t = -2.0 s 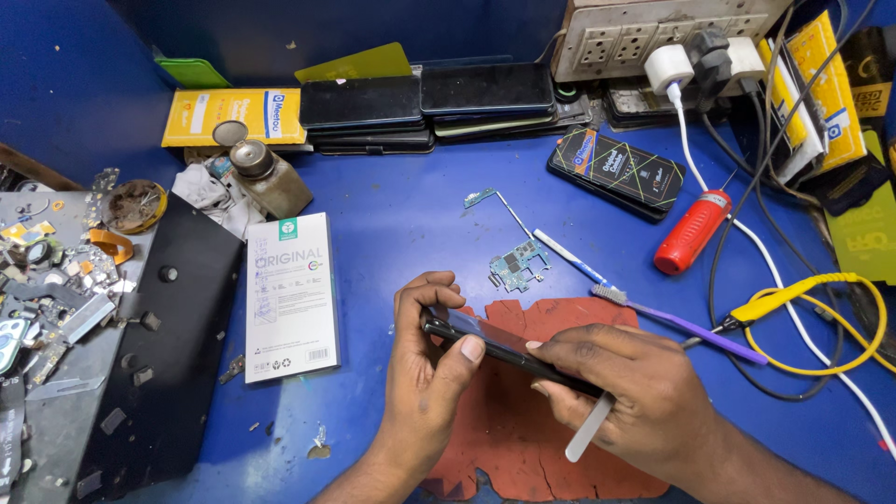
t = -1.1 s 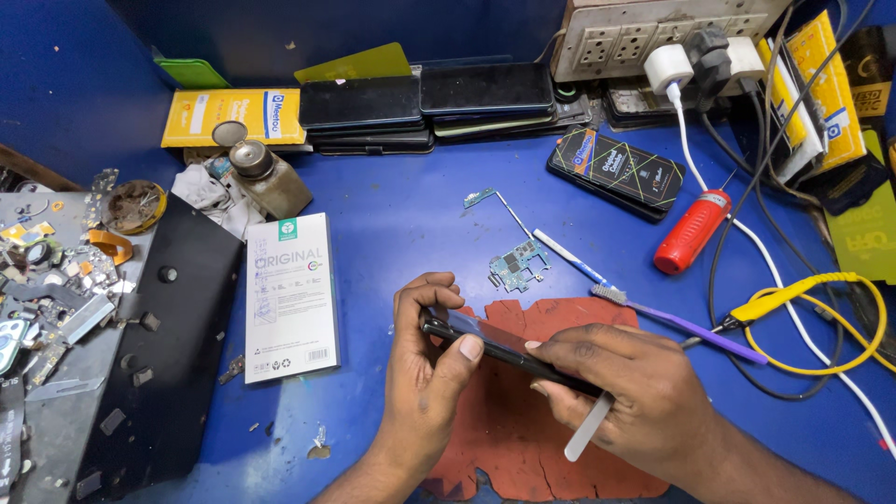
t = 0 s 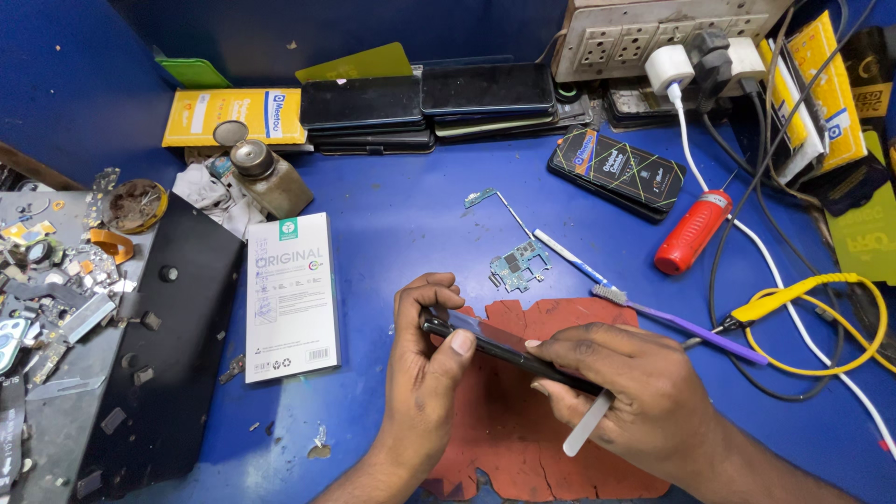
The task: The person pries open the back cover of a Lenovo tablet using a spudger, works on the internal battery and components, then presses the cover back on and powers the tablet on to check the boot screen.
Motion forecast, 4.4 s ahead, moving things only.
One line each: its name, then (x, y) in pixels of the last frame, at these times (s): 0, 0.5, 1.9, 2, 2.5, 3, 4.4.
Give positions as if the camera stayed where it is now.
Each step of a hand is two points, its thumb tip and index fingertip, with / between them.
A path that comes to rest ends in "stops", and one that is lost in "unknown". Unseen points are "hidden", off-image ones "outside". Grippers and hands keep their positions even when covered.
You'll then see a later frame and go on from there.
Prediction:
black Lenovo tablet: (507, 347) (507, 347) (505, 350) (501, 347) (496, 321) (480, 338) (474, 335)
flat metal tweezers (pry tool): (598, 409) (596, 409) (612, 345) (601, 351) (590, 413) (612, 366) (607, 327)
left hand: (464, 338)/(455, 299) (432, 328)/(454, 306) (458, 317)/(447, 280) (452, 315)/(440, 278) (507, 350)/(394, 249) (485, 342)/(376, 248) (462, 319)/(390, 258)
right hand: (543, 389)/(543, 349) (541, 389)/(541, 346) (547, 362)/(531, 331) (543, 373)/(527, 342) (539, 380)/(544, 338) (554, 353)/(550, 319) (587, 413)/(584, 338)

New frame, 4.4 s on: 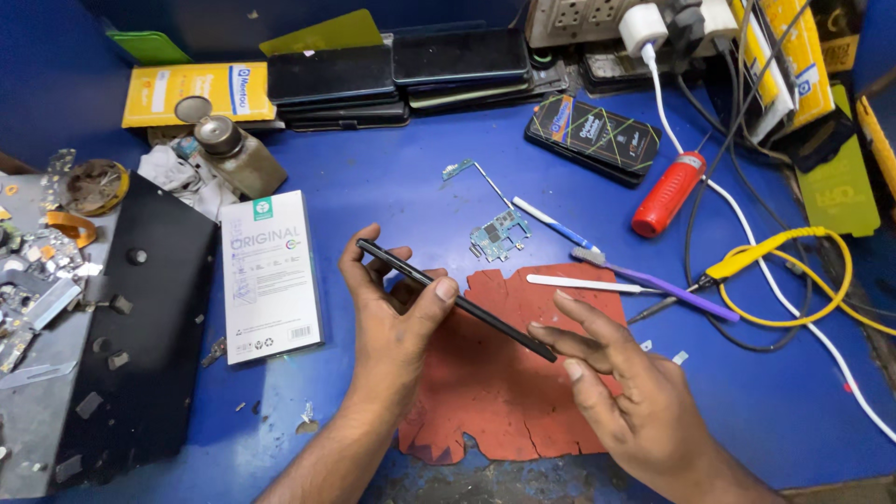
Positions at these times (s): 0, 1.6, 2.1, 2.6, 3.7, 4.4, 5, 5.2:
black Lenovo tablet: (459, 301) (455, 306) (455, 307) (458, 308) (498, 344) (508, 340) stops
left hand: (446, 284)/(371, 229) (448, 291)/(372, 232) (449, 293)/(371, 232) (452, 293)/(372, 232) (517, 310)/(476, 230) (539, 311)/(490, 226) (509, 318)/(491, 222) (505, 317)/(492, 224)

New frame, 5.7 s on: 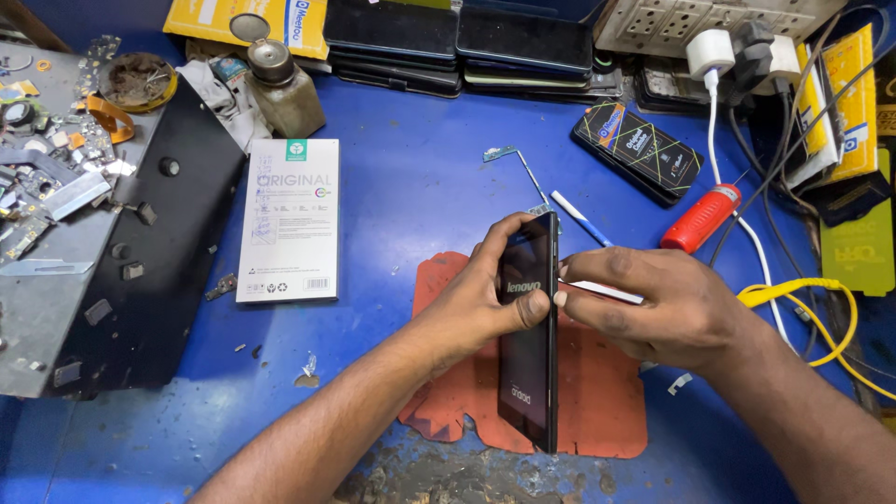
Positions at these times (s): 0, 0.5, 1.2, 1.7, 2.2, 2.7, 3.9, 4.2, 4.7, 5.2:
black Lenovo tablet: (529, 333) (532, 335) (528, 328) (523, 328) (584, 374) (572, 377) (568, 372) (573, 362) (557, 364) (556, 371)
left hand: (544, 304)/(533, 214) (565, 305)/(531, 218) (558, 291)/(525, 220) (553, 291)/(522, 219) (497, 385)/(574, 274) (555, 484)/(590, 309) (540, 444)/(606, 309) (559, 424)/(603, 302) (491, 401)/(543, 362) (501, 404)/(524, 378)
right hand: (577, 307)/(567, 300) (586, 335)/(575, 329) (569, 461)/(570, 461) (542, 440)/(536, 432) (638, 351)/(668, 313) (627, 368)/(674, 316) (554, 418)/(605, 435) (599, 395)/(643, 407) (622, 368)/(669, 354) (577, 380)/(621, 365)

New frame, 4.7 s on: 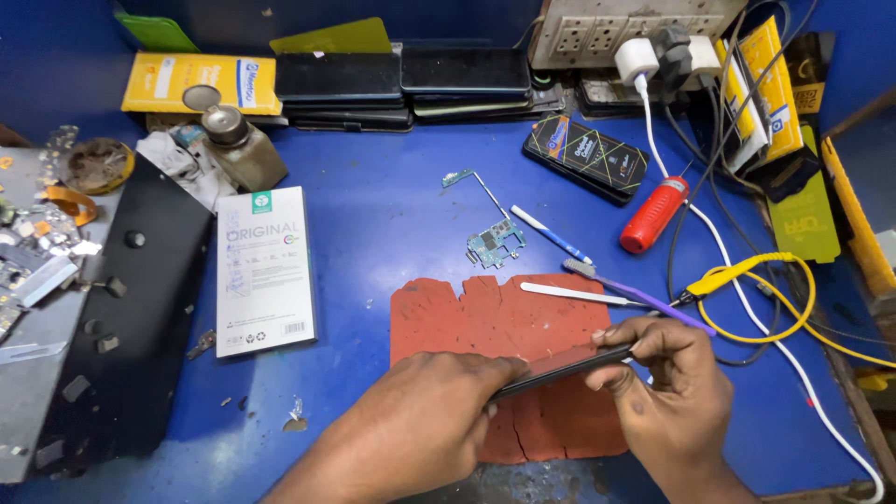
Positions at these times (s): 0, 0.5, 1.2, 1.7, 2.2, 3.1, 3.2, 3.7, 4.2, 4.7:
black Lenovo tablet: (532, 372) (531, 380) (527, 375) (528, 376) (530, 375) (508, 389) stops
left hand: (471, 418)/(517, 373) (483, 419)/(503, 391) (482, 415)/(501, 381) (481, 423)/(501, 386) (481, 422)/(501, 382) (477, 413)/(479, 393) (481, 416)/(476, 395) (483, 412)/(466, 405) (484, 414)/(471, 406) (483, 416)/(472, 408)
right hand: (596, 366)/(636, 347) (553, 386)/(589, 365) (561, 375)/(580, 368) (577, 372)/(594, 371) (589, 373)/(595, 368) (642, 386)/(647, 364) (643, 389)/(649, 369) (635, 402)/(626, 375) (586, 405)/(577, 378) (579, 409)/(570, 381)

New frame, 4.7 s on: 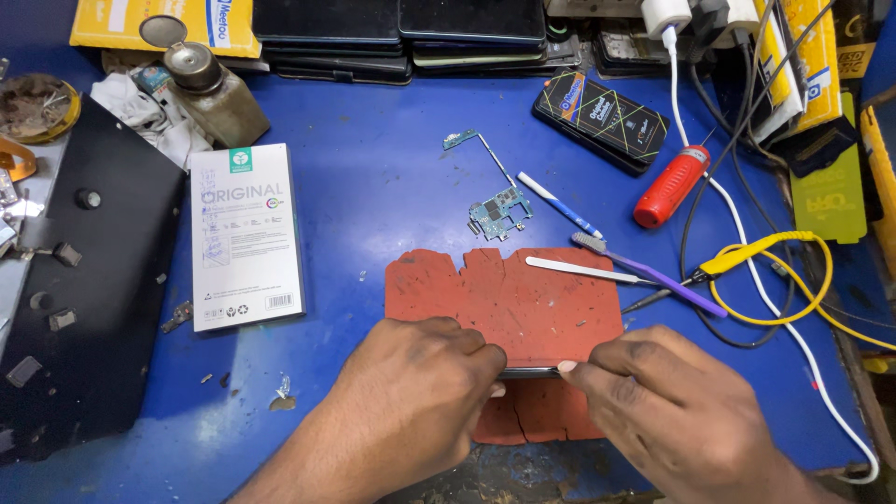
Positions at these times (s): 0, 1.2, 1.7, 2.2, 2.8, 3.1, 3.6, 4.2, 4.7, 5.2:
black Lenovo tablet: (515, 371) (533, 350) (528, 356) (526, 353) (522, 352) (527, 347) (532, 326) (465, 327) stops
left hand: (485, 398)/(474, 390) (486, 380)/(481, 375) (492, 388)/(487, 380) (494, 387)/(488, 382) (469, 381)/(486, 341) (461, 381)/(487, 343) (456, 360)/(467, 338) (419, 396)/(391, 239) (450, 396)/(391, 233) (449, 364)/(391, 236)
right hand: (588, 393)/(581, 365) (667, 351)/(671, 335) (596, 375)/(589, 357) (560, 380)/(560, 361) (505, 369)/(504, 351) (475, 378)/(467, 361) (445, 402)/(421, 347) (502, 423)/(480, 278) (506, 442)/(473, 297) (515, 423)/(479, 306)

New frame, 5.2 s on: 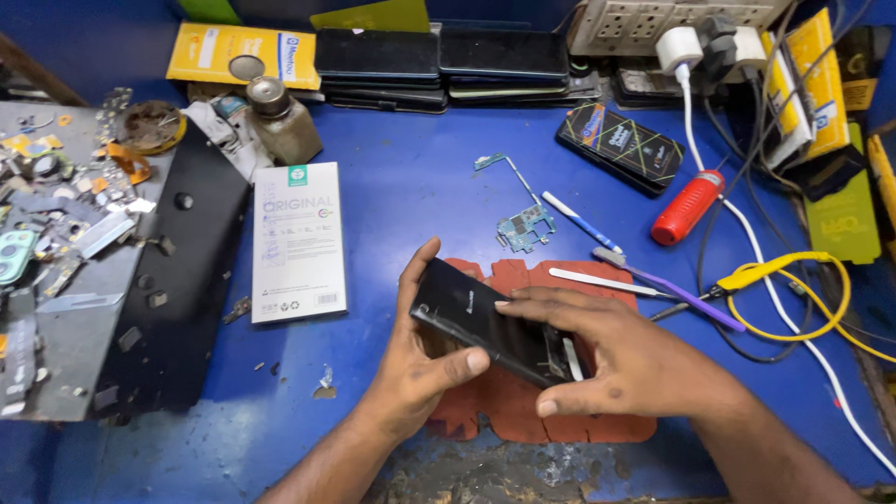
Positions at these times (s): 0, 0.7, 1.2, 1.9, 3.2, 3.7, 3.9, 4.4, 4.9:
black Lenovo tablet: (496, 326) (491, 311) (484, 305) (476, 305) (490, 318) stops
left hand: (484, 355)/(430, 244) (477, 322)/(427, 255) (468, 314)/(432, 262) (485, 334)/(428, 260) (486, 337)/(428, 258) (508, 339)/(439, 251) (539, 344)/(446, 248) (550, 333)/(452, 252) (563, 338)/(453, 263)
right hand: (542, 418)/(508, 310) (553, 362)/(533, 288) (521, 339)/(512, 271) (504, 337)/(510, 310) (552, 367)/(518, 300) (527, 329)/(507, 266) (502, 325)/(482, 246) (497, 331)/(477, 247) (504, 335)/(494, 261)

